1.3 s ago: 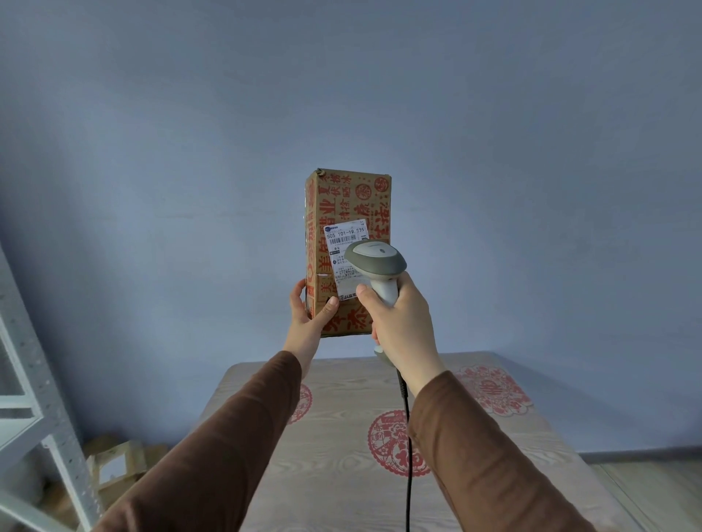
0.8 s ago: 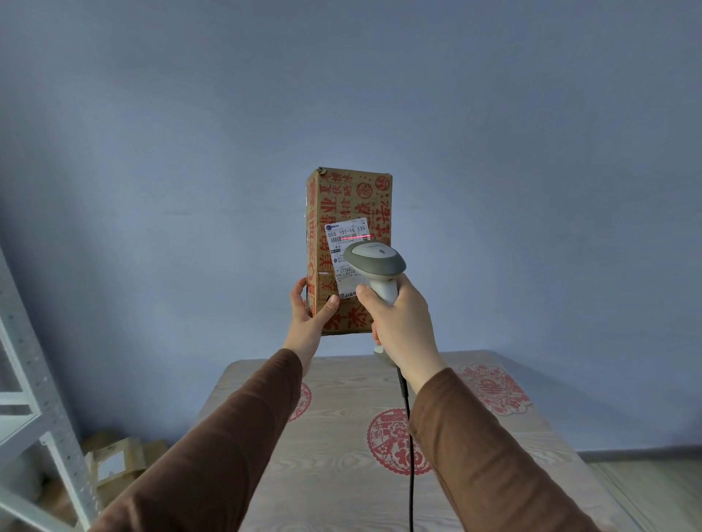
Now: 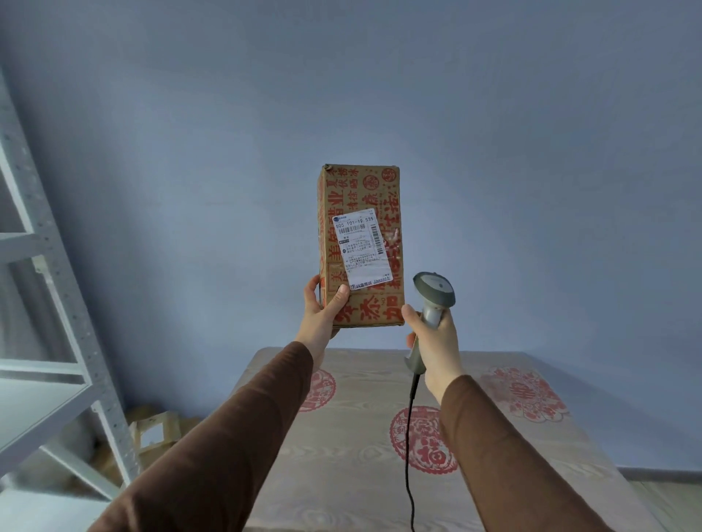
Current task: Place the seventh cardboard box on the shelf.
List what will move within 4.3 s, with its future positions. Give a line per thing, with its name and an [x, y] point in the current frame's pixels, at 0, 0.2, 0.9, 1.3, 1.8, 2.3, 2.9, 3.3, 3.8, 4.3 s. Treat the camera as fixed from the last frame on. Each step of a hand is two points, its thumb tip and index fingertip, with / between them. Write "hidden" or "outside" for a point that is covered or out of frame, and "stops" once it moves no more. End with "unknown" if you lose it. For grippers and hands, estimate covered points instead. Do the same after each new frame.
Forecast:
red-printed cardboard box: [362, 246] [336, 255] [83, 341] outside outside outside outside outside hidden hidden
gray corded barcode scanner: [431, 310] [397, 318] [186, 353] [66, 369] [11, 366] outside outside [77, 336] [308, 348] [560, 442]
left hand: [347, 287]/[328, 276] [325, 291]/[304, 285] [95, 363]/[94, 376] outside outside outside outside [67, 353]/[77, 353] [303, 379]/[308, 374] [564, 480]/[556, 471]
right hand: [404, 306]/[415, 300] [376, 308]/[378, 309] [159, 349]/[167, 363] [36, 368]/[48, 381] outside outside outside [66, 332]/[72, 333] [298, 347]/[302, 350] [552, 441]/[554, 438]

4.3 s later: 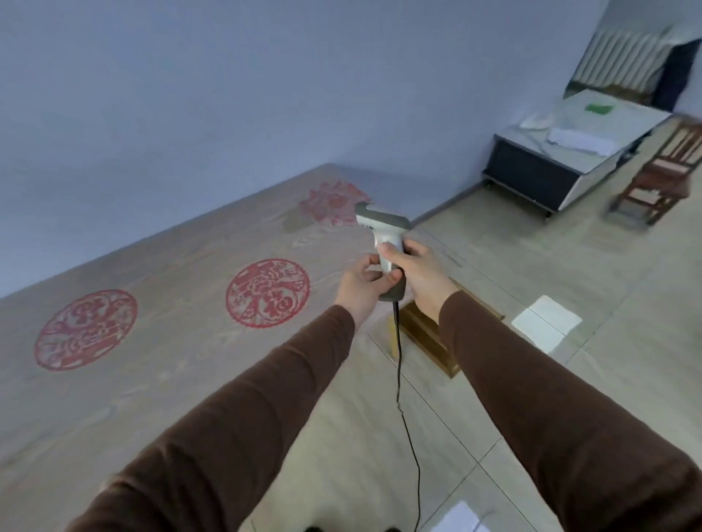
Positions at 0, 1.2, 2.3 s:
gray corded barcode scanner: [387, 241] [490, 248] [448, 289]
left hand: [397, 274]/[389, 268] [501, 260]/[493, 262] [455, 299]/[448, 299]
right hand: [381, 245]/[382, 241] [490, 251]/[489, 251] [448, 293]/[451, 291]

